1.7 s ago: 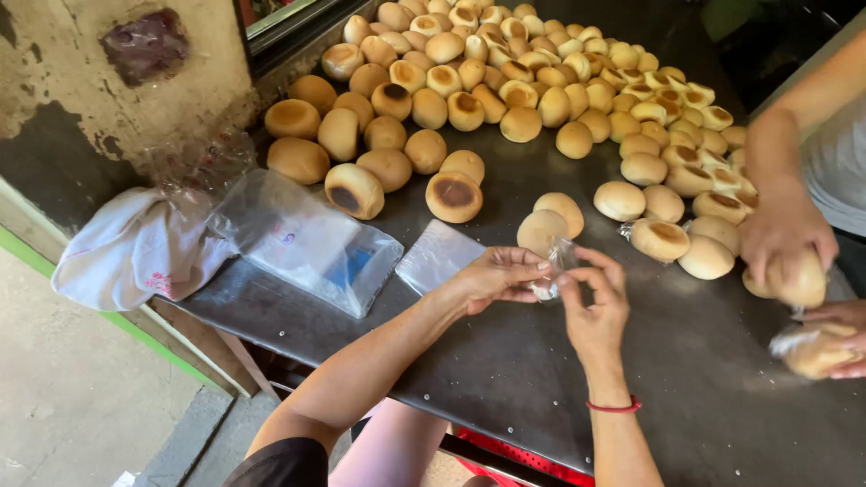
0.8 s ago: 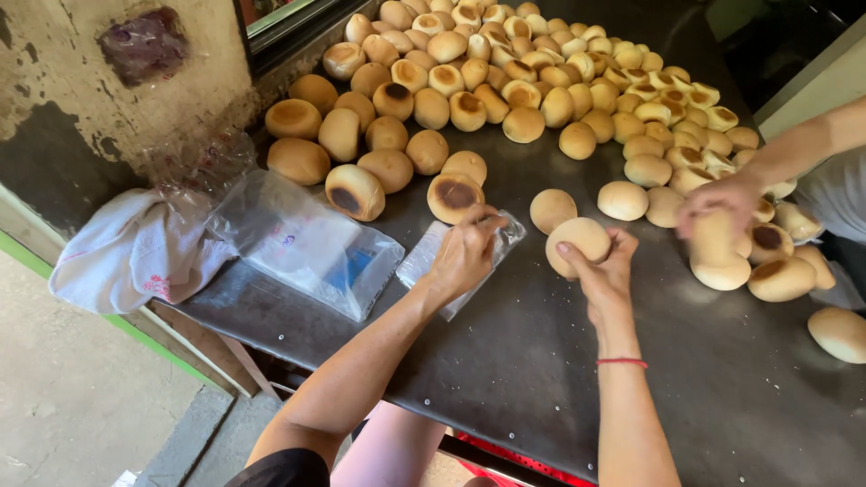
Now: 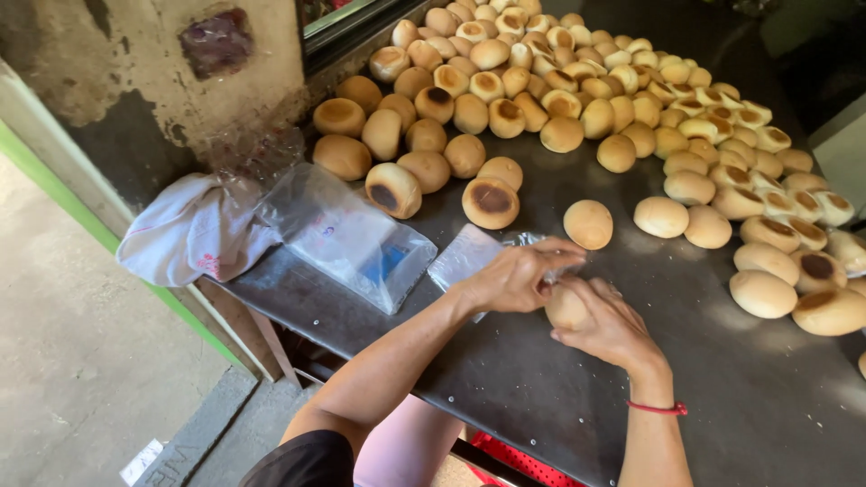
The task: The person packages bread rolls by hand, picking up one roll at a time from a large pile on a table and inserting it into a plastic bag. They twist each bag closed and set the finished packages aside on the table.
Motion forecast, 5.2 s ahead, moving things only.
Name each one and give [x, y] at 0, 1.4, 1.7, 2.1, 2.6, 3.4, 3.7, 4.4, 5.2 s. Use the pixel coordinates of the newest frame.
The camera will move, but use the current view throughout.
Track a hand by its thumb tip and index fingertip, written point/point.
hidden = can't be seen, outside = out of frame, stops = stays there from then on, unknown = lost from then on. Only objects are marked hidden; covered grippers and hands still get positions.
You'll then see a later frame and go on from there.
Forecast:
bread roll: [568, 307] [574, 270] [573, 275] [555, 262] [529, 322] [693, 258] [596, 302] [594, 285] [574, 314]
small clear plastic bag: [530, 254] [558, 271] [569, 276] [559, 257] [555, 311] [702, 257] [609, 297] [597, 290] [572, 320]
left hand: [541, 286]/[579, 260] [546, 282]/[576, 234] [547, 290]/[577, 241] [562, 303]/[611, 265] [577, 265]/[577, 250] [602, 274]/[609, 266] [584, 274]/[596, 268] [578, 262]/[573, 256] [585, 305]/[596, 288]
right hand: [555, 338]/[558, 283] [557, 288]/[585, 239] [560, 291]/[575, 253] [571, 286]/[576, 264] [605, 295]/[602, 294] [677, 303]/[666, 290] [663, 289]/[649, 286] [614, 293]/[612, 290] [602, 291]/[596, 281]

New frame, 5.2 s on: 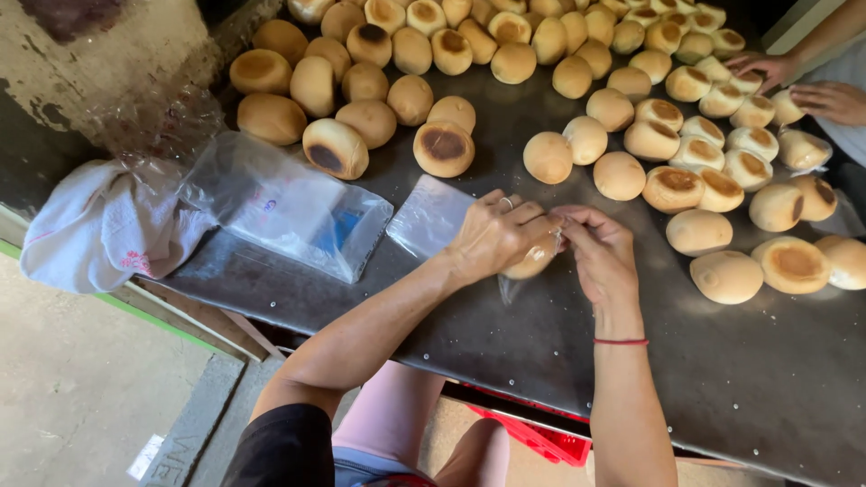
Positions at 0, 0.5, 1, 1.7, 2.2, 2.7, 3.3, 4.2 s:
bread roll: [532, 252] [517, 242] [546, 233] [766, 244] stops
small clear plastic bag: [528, 258] [517, 240] [546, 231] [766, 244] stops
bunch of clear plastic bags: hidden hidden [454, 232] [490, 246] [564, 197] [511, 270] [495, 281] [424, 199]
small clear plastic bag: hidden hidden hidden hidden hidden hidden [549, 213] [468, 169]
left hand: [547, 239]/[555, 221] [534, 212]/[543, 212] [475, 192]/[466, 183] [513, 248]/[532, 197] [502, 195]/[521, 188] [533, 215]/[526, 206] [522, 208]/[521, 210] [474, 197]/[482, 152]
right hand: [565, 222]/[557, 213] [545, 222]/[559, 209] [606, 217]/[604, 215] [512, 261]/[524, 213] [589, 206]/[597, 188] [546, 225]/[535, 221] [555, 218]/[582, 214] [580, 156]/[560, 147]

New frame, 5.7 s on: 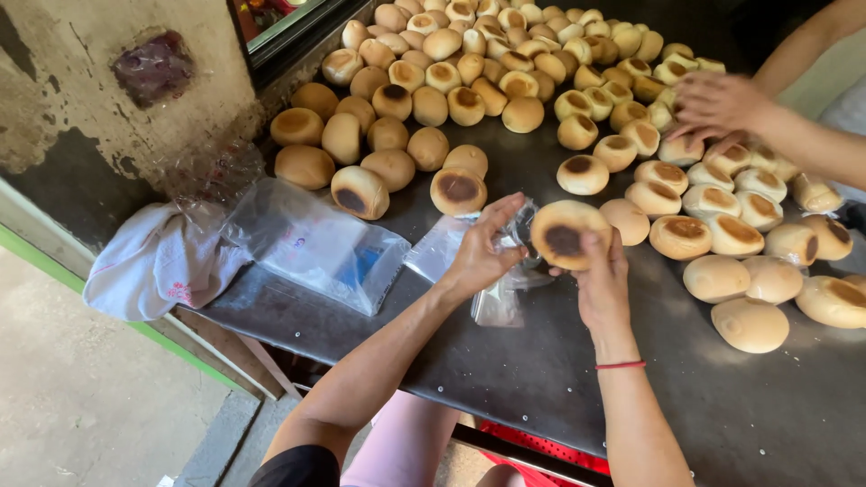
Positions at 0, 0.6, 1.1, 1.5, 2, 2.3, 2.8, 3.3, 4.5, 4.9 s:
bread roll with dark spot: [570, 234] [542, 245] [542, 249] [556, 242] [548, 252] [558, 255] [552, 268] [545, 283] [593, 221] [558, 266]
bunch of clear plastic bags: [498, 298] [496, 309] [485, 277] [504, 314] [485, 299] [495, 279] [503, 324] [483, 282] [542, 325] [474, 255]
small clear plastic bag: [521, 233] [515, 252] [523, 258] [517, 252] [526, 268] [536, 262] [543, 273] [539, 275] [593, 222] [556, 265]
left hand: [524, 252]/[522, 198] [524, 263]/[529, 212] [524, 269]/[547, 221] [534, 268]/[543, 217] [519, 276]/[546, 232] [528, 286]/[553, 241] [543, 281]/[563, 241] [543, 258]/[557, 239] [565, 268]/[575, 266] [550, 243]/[556, 230]
right hand: [590, 231]/[585, 218] [535, 260]/[560, 221] [534, 269]/[550, 232] [561, 243]/[572, 217] [533, 261]/[554, 233] [542, 262]/[564, 243] [548, 261]/[566, 223] [579, 272]/[578, 269] [591, 317]/[594, 314] [589, 275]/[593, 268]

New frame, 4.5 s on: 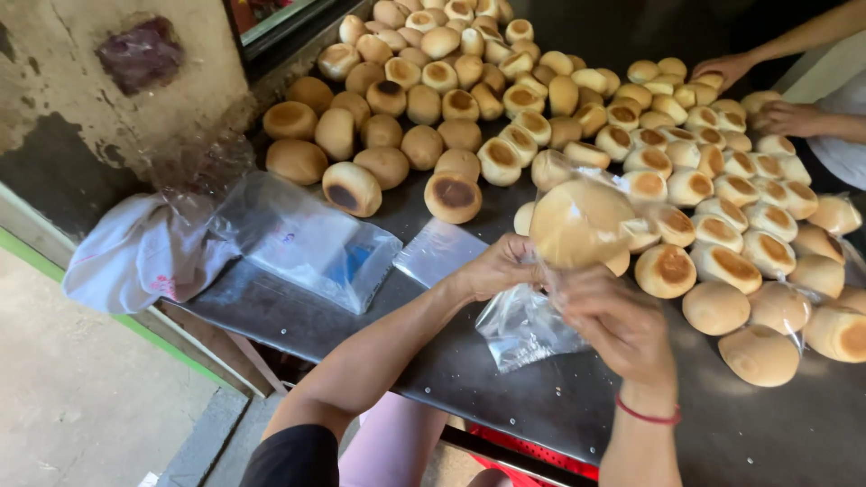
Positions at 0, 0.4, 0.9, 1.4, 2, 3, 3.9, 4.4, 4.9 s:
bread roll with dark spot: [579, 226] [543, 269] [547, 316] [539, 282] [583, 262] [795, 269] stops
pale bread roll: [528, 219] [528, 219] [528, 219] [528, 219] [528, 219] [528, 219] [528, 219] [543, 219] [535, 238]
bunch of clear plastic bags: [525, 327] [461, 255] [487, 318] [503, 306] [497, 281] [495, 291] [495, 304] [432, 217] [471, 288]
small clear plastic bag: [579, 227] [541, 268] [547, 316] [537, 283] [583, 262] [795, 269] stops
small clear plastic bag: hidden hidden hidden hidden hidden [559, 244] [543, 245] [439, 181] [493, 235]
left hand: [550, 272]/[560, 269] [536, 246]/[542, 233] [555, 279]/[555, 261] [551, 257]/[561, 257] [531, 238]/[526, 211] [522, 224]/[517, 237] [525, 231]/[529, 237] [455, 210]/[478, 182] [509, 250]/[515, 208]
right hand: [573, 321]/[576, 317] [573, 279]/[577, 272] [566, 261]/[560, 258] [554, 263]/[556, 250] [647, 262]/[642, 257] [600, 246]/[604, 251] [562, 236]/[563, 235] [538, 216]/[552, 195] [546, 239]/[545, 217]

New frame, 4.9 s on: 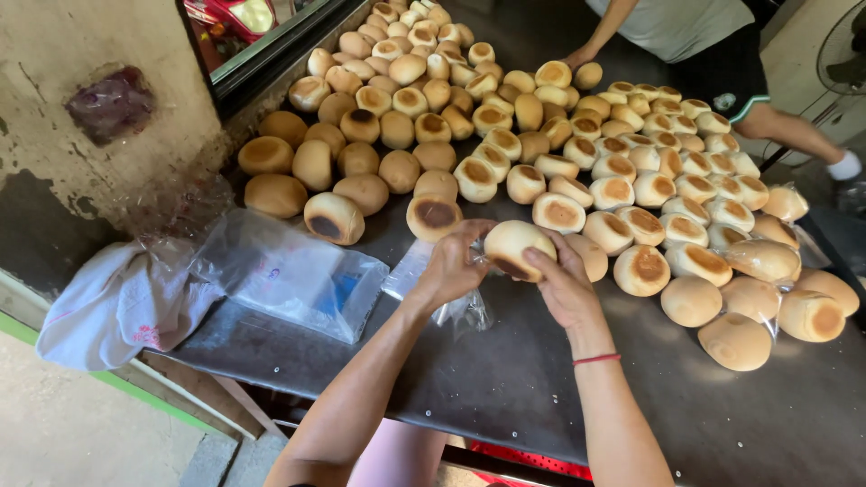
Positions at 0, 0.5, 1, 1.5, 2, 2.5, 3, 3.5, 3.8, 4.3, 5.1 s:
pale bread roll: [520, 250] [519, 243] [540, 289] [584, 212] [517, 303] [545, 235] [519, 311] [520, 281] [524, 279] [723, 243] [723, 243]
bunch of clear plastic bags: [463, 306] [470, 305] [454, 284] [499, 285] [432, 282] [474, 304] [471, 235] [489, 321] [471, 314] [495, 313] [484, 328]
small clear plastic bag: [479, 252] [500, 249] [541, 274] [582, 217] [524, 289] [543, 241] [519, 315] [522, 287] [524, 280] [723, 243] [723, 243]
left hand: [496, 265]/[497, 223] [506, 264]/[516, 216] [520, 251]/[525, 226] [522, 229]/[525, 225] [523, 234]/[517, 225] [532, 251]/[533, 261] [536, 278]/[541, 260] [527, 262]/[529, 261] [519, 242]/[519, 240] [519, 252]/[520, 224] [510, 246]/[515, 250]
right hand: [530, 250]/[527, 229] [529, 254]/[540, 227] [583, 267]/[576, 272] [587, 266]/[581, 261] [585, 259]/[581, 257] [540, 277]/[538, 270] [553, 264]/[546, 257] [538, 262]/[540, 255] [577, 251]/[575, 254] [540, 261]/[536, 259] [553, 253]/[553, 256]

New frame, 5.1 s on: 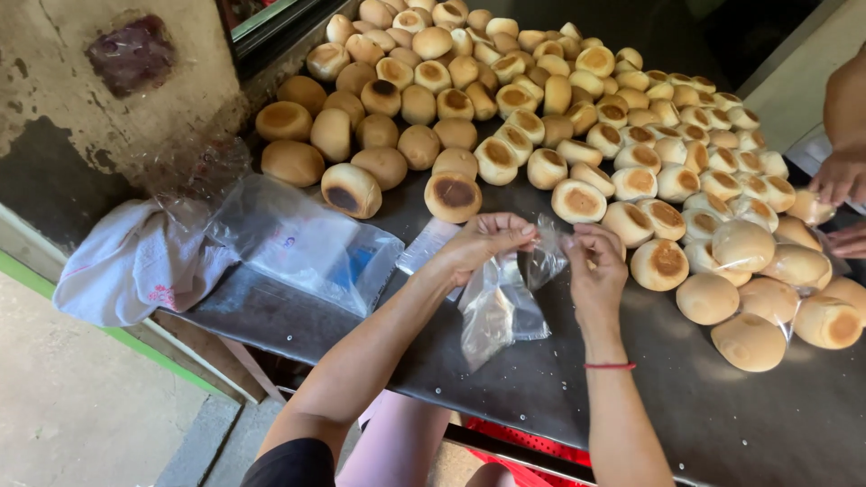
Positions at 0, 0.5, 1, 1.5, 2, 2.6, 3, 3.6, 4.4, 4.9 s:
bread roll: [601, 246] [599, 233] [553, 237] [552, 241] [540, 247] [546, 314] [589, 282] [549, 297] [525, 260] outside
bunch of clear plastic bags: [495, 311] [473, 263] [501, 274] [490, 306] [477, 294] [445, 262] [515, 291] [488, 305] [480, 279] [517, 288]
small clear plastic bag: [545, 253] [528, 220] [516, 249] [511, 251] [526, 250] [544, 293] [580, 286] [547, 294] [526, 257] outside
left hand: [528, 230]/[533, 235] [502, 227]/[519, 220] [525, 253]/[530, 218] [522, 253]/[533, 209] [514, 258]/[541, 214] [530, 258]/[532, 247] [558, 224]/[559, 221] [548, 264]/[546, 256] [507, 205]/[506, 205] [533, 239]/[536, 227]
right hand: [570, 242]/[570, 244] [615, 223]/[613, 217] [559, 242]/[571, 216] [536, 252]/[573, 217] [531, 269]/[550, 231] [584, 272]/[579, 273] [613, 259]/[613, 250] [561, 252]/[557, 246] [570, 250]/[566, 252] [584, 243]/[586, 231]

